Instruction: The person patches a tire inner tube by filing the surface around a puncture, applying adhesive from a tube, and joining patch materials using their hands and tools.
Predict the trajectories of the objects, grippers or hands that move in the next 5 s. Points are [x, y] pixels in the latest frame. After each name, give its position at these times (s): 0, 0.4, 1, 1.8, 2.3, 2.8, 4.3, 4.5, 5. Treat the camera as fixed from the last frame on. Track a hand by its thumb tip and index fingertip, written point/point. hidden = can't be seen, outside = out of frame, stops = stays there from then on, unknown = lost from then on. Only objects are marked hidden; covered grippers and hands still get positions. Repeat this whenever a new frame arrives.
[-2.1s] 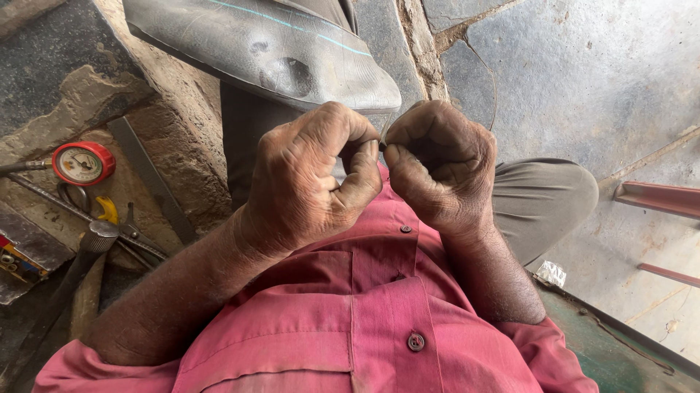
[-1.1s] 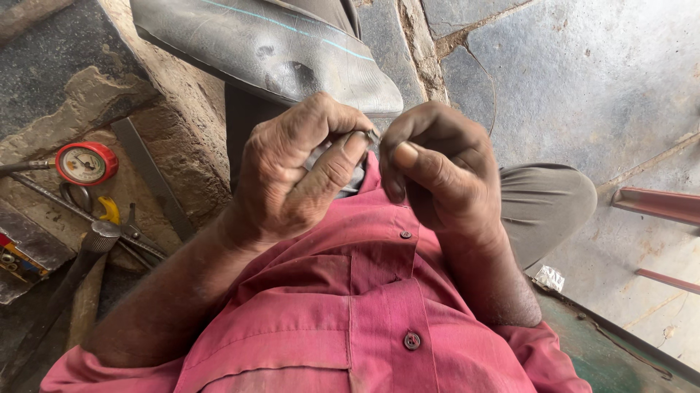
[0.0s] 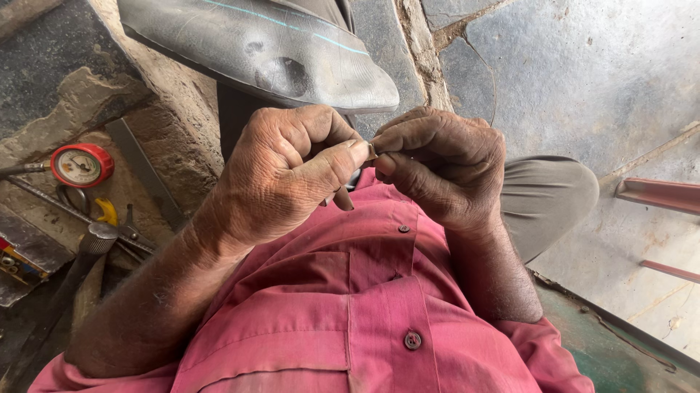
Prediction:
small rubber patch with foil backing: [371, 151] [377, 160] [376, 179] [379, 150] [371, 151] [368, 165] [401, 145] [401, 143] [397, 153]
left hand: [363, 149]/[363, 163] [371, 158]/[363, 169] [358, 182]/[368, 190] [375, 154]/[363, 142] [349, 144]/[344, 146] [323, 142]/[335, 111] [381, 164]/[397, 139] [381, 163]/[402, 136] [389, 146]/[385, 143]
right hand: [379, 161]/[385, 147] [387, 163]/[392, 158] [396, 182]/[402, 175] [391, 161]/[394, 155] [385, 164]/[391, 159] [397, 158]/[401, 150] [410, 162]/[405, 157] [409, 157]/[405, 149] [413, 160]/[409, 158]

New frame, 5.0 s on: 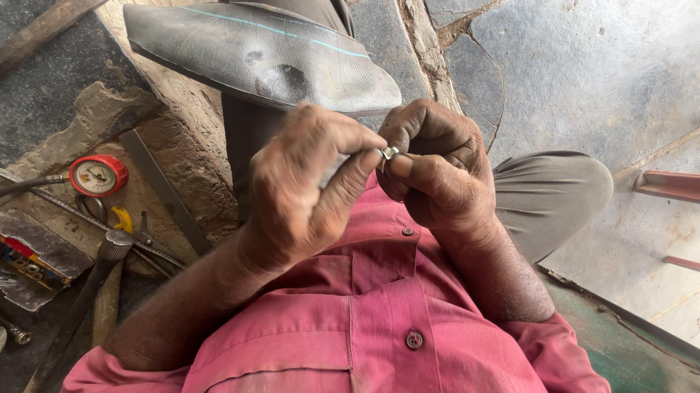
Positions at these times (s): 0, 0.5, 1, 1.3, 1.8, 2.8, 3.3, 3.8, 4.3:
small rubber patch with foil backing: [388, 154] [380, 145] [370, 144] [375, 144] [382, 150] [391, 143] [387, 142] [369, 144] [398, 127]
left hand: [381, 148]/[376, 145] [367, 159]/[364, 144] [358, 150]/[354, 149] [373, 148]/[374, 116] [372, 157]/[383, 129] [378, 140]/[376, 131] [376, 155]/[372, 143] [364, 143]/[354, 146] [332, 126]/[331, 130]
right hand: [405, 161]/[402, 159] [388, 157]/[395, 156] [378, 155]/[388, 157] [395, 152]/[394, 145] [395, 152]/[390, 148] [409, 153]/[407, 157] [397, 151]/[404, 152] [375, 151]/[386, 147] [412, 145]/[420, 148]

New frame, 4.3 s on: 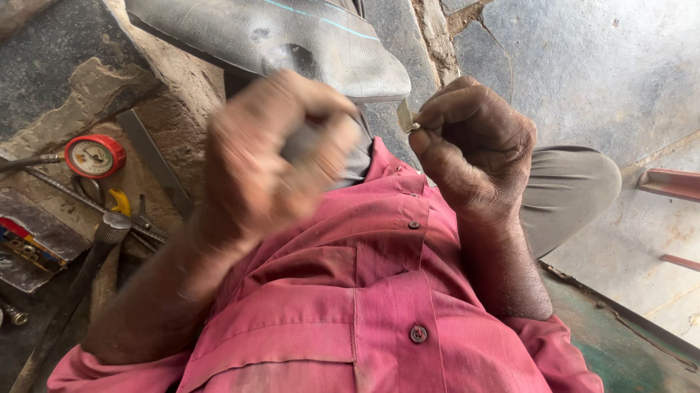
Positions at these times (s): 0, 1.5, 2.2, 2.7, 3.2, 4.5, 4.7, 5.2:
small rubber patch with foil backing: [407, 118] [398, 145] [388, 160] [392, 145] [393, 145] [373, 134] [372, 135] [379, 134]
left hand: [339, 115]/[338, 119] [367, 137]/[362, 134] [394, 176]/[373, 167] [396, 152]/[372, 138] [396, 157]/[391, 103] [372, 136]/[362, 135] [376, 137]/[366, 133] [378, 140]/[371, 131]
right hand: [420, 137]/[429, 140] [419, 161]/[425, 156] [397, 154]/[413, 146] [403, 147]/[422, 138] [401, 152]/[412, 139] [408, 138]/[408, 95] [389, 141]/[395, 124] [386, 142]/[390, 135]

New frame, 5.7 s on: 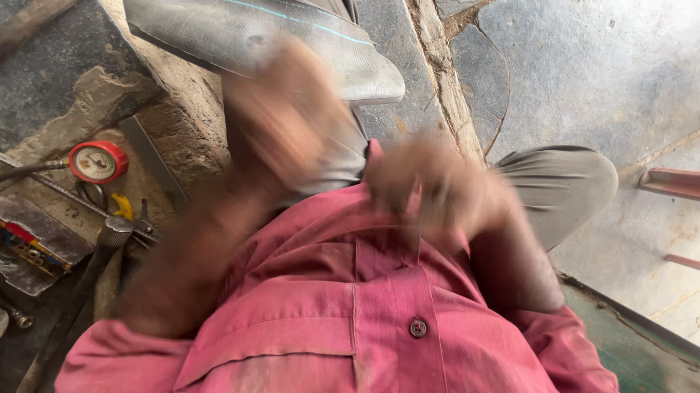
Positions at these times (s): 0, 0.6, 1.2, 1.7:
small rubber patch with foil backing: [281, 121] [157, 101] outside hidden
left hand: [308, 75]/[301, 71] [144, 104]/[158, 91] outside [173, 152]/[180, 153]
right hand: [404, 167]/[396, 159] [396, 128]/[387, 115] [424, 107]/[419, 102] [367, 106]/[346, 67]

